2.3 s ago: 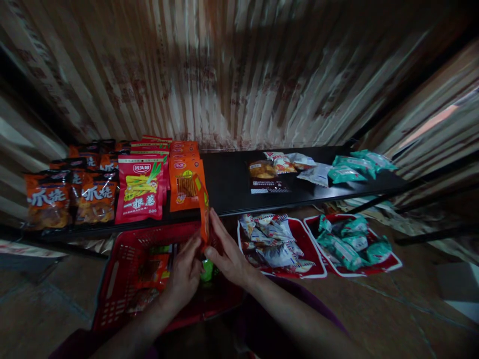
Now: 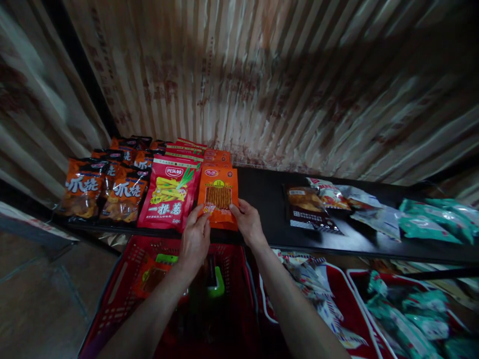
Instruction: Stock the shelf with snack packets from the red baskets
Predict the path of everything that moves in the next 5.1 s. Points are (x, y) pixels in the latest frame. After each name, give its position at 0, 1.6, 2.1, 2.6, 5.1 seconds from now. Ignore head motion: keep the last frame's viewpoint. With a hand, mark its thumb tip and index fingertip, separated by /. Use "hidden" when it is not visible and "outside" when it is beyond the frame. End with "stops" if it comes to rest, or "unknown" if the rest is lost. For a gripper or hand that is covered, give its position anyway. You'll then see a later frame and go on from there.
lime green snack packet: (210, 282) (210, 282) hidden hidden (197, 303)
left hand: (207, 220)/(213, 213) (216, 226)/(218, 214) (212, 224)/(218, 216) (210, 223)/(218, 213) unknown
right hand: (230, 204)/(227, 202) (223, 166)/(219, 163) (216, 163)/(216, 160) (221, 160)/(220, 161) (202, 300)/(197, 288)

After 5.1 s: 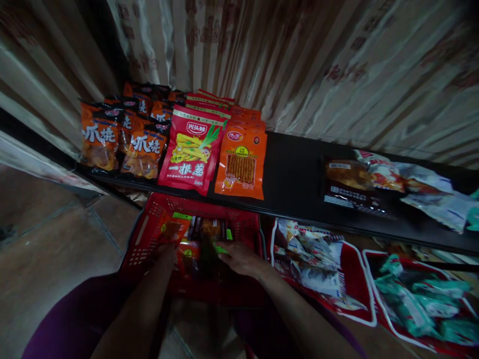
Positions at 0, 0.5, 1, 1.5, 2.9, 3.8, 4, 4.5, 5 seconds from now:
orange snack stick packet: hidden hidden hidden (240, 276) (262, 255) (257, 240) (257, 238) (264, 232) (272, 231)
lime green snack packet: (210, 255) (209, 252) (234, 257) hidden hidden hidden hidden hidden (263, 307)
right hand: (219, 255)/(214, 245) (220, 254)/(215, 244) (236, 239)/(233, 235) (271, 255)/(263, 240) (295, 226)/(285, 222) (287, 235)/(277, 226) (287, 232)/(277, 222) (292, 225)/(284, 217) (298, 223)/(292, 217)

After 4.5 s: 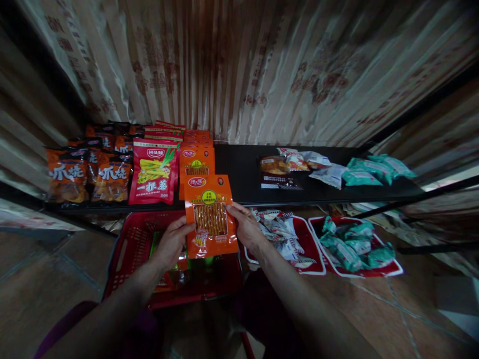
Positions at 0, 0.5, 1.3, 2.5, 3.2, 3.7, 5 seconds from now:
orange snack stick packet: (210, 216) (215, 214) (201, 195) (204, 197) (205, 204) (206, 222) (208, 232)
left hand: (200, 225)/(201, 218) (208, 234)/(208, 220) (198, 219)/(197, 205) (198, 216)/(186, 193) (203, 231)/(204, 213) (196, 222)/(206, 225) (189, 211)/(196, 211)
right hand: (226, 206)/(225, 204) (231, 204)/(230, 203) (222, 218)/(218, 209) (220, 218)/(212, 205) (199, 257)/(203, 218) (236, 205)/(238, 195) (225, 201)/(219, 199)

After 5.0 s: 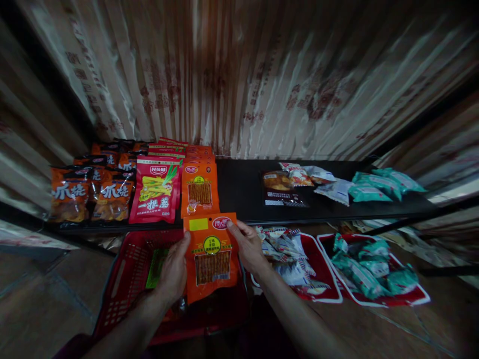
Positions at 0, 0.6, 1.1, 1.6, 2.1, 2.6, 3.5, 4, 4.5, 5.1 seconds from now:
orange snack stick packet: (211, 257) (208, 253) (214, 252) (211, 248) (217, 240) (213, 225) (202, 215) (204, 213) (209, 214) (215, 218)
left hand: (190, 233)/(198, 231) (188, 231)/(195, 228) (201, 245)/(201, 238) (197, 239)/(199, 234) (207, 253)/(209, 246) (206, 247)/(207, 237) (199, 236)/(200, 228) (202, 234)/(202, 225) (206, 233)/(206, 225) (214, 240)/(217, 231)
right hand: (229, 223)/(222, 220) (227, 227)/(221, 224) (232, 223)/(228, 222) (227, 227)/(223, 225) (234, 222)/(233, 223) (233, 225)/(229, 221) (224, 237)/(219, 226) (226, 234)/(223, 224) (231, 230)/(226, 223) (237, 233)/(230, 215)

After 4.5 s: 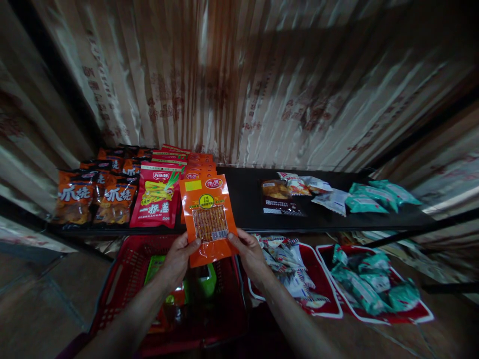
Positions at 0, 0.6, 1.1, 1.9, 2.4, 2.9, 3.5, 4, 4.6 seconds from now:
orange snack stick packet: (208, 219) (213, 223) (222, 218) (228, 223) (232, 227) (230, 217) (204, 196) (202, 195) (202, 192)
left hand: (205, 239)/(205, 230) (213, 245)/(215, 236) (223, 270)/(219, 237) (209, 246)/(204, 230) (213, 246)/(211, 234) (206, 231)/(205, 216) (186, 215)/(188, 207) (191, 223)/(194, 214) (195, 230)/(200, 218)
right hand: (229, 236)/(224, 229) (235, 239)/(229, 221) (226, 260)/(224, 227) (238, 231)/(231, 230) (239, 235)/(237, 238) (232, 223)/(231, 225) (205, 197)/(206, 198) (205, 200)/(209, 201) (205, 202)/(215, 189)

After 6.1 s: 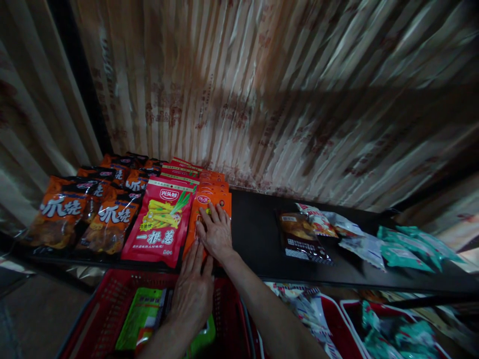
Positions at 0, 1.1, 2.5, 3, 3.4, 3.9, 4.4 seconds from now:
orange snack stick packet: hidden hidden hidden hidden hidden (190, 352) (199, 330)
lime green snack packet: (202, 335) (202, 335) (190, 340) (193, 341) (187, 356) outside hidden
left hand: (206, 274)/(212, 254) (209, 287)/(218, 261) unknown
right hand: (199, 223)/(201, 209) (224, 282)/(218, 258) (204, 334)/(195, 316) (206, 336)/(196, 316) (214, 342)/(204, 321) (221, 357)/(209, 325) (220, 348)/(206, 333)

